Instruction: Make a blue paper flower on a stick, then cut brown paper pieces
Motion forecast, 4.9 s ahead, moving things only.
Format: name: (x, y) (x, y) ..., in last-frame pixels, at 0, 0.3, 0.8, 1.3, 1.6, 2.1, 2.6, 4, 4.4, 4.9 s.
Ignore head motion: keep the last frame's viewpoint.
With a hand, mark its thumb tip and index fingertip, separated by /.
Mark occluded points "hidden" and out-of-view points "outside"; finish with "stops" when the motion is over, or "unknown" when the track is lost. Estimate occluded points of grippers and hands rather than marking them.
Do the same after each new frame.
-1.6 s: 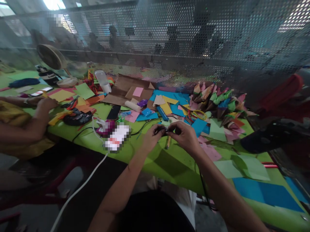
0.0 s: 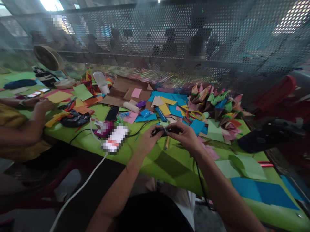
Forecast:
left hand: (164, 132)/(163, 130) (164, 132)/(163, 130) (164, 132)/(163, 129) (165, 132)/(164, 129) (165, 132)/(165, 130) (165, 133)/(165, 130) (166, 132)/(165, 130) (161, 129)/(160, 127) (161, 130)/(160, 128) (158, 129)/(156, 127)
right hand: (166, 133)/(166, 130) (166, 135)/(166, 132) (166, 133)/(168, 133) (167, 134)/(169, 131) (168, 135)/(167, 133) (169, 137)/(169, 135) (168, 135)/(173, 132) (172, 130)/(176, 125) (169, 131)/(171, 130) (181, 124)/(182, 125)

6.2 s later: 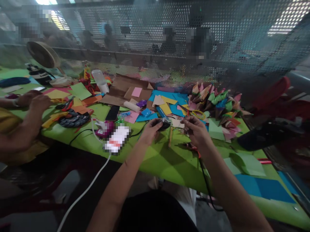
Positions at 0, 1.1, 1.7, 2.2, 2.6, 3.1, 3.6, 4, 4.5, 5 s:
small dark plastic packet of craft pieces: (162, 124) (154, 112) (156, 114) (156, 114) (161, 118) (166, 123) (166, 124) (167, 124) (165, 122) (161, 120)
pink hot glue gun: (192, 148) (192, 148) (205, 146) (210, 139) (205, 141) stops
left hand: (163, 122)/(161, 121) (155, 109)/(151, 110) (158, 110)/(154, 111) (158, 111)/(154, 111) (162, 115)/(160, 115) (166, 121)/(167, 120) (169, 123)/(169, 122) (172, 130)/(172, 123) (170, 127)/(168, 122) (162, 117)/(162, 118)
right hand: (182, 121)/(186, 120) (193, 114)/(191, 113) (208, 156)/(211, 157) (217, 149)/(218, 152) (216, 137)/(213, 139) (172, 126)/(171, 123) (170, 126)/(169, 126) (172, 123)/(172, 124) (171, 122)/(172, 122) (163, 118)/(166, 120)

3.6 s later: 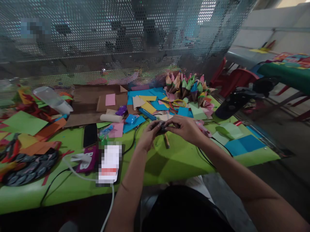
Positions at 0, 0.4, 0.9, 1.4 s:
small dark plastic packet of craft pieces: (160, 127) (161, 126) (159, 125) (153, 124)
left hand: (163, 125)/(162, 123) (169, 131)/(165, 123) (167, 128)/(161, 123) (152, 120)/(153, 121)
right hand: (165, 127)/(163, 128) (166, 123)/(166, 125) (164, 123)/(165, 123) (155, 122)/(158, 122)

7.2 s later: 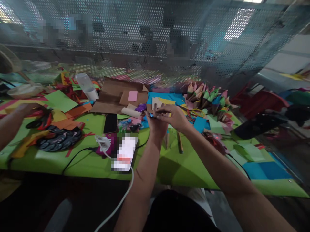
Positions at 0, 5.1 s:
blue paper flower on brown cone stem: (167, 138) (172, 127)
left hand: (147, 109)/(156, 101) (168, 129)/(165, 126)
right hand: (156, 116)/(154, 112) (176, 129)/(179, 132)

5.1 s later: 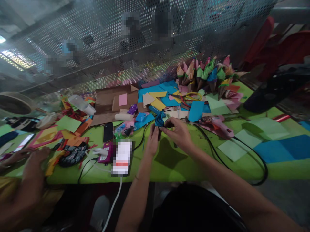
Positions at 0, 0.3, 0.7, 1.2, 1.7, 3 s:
left hand: (157, 127)/(156, 124) (153, 124)/(157, 131) (153, 123)/(159, 129) (157, 125)/(157, 132) (153, 123)/(158, 129) (157, 125)/(158, 133)

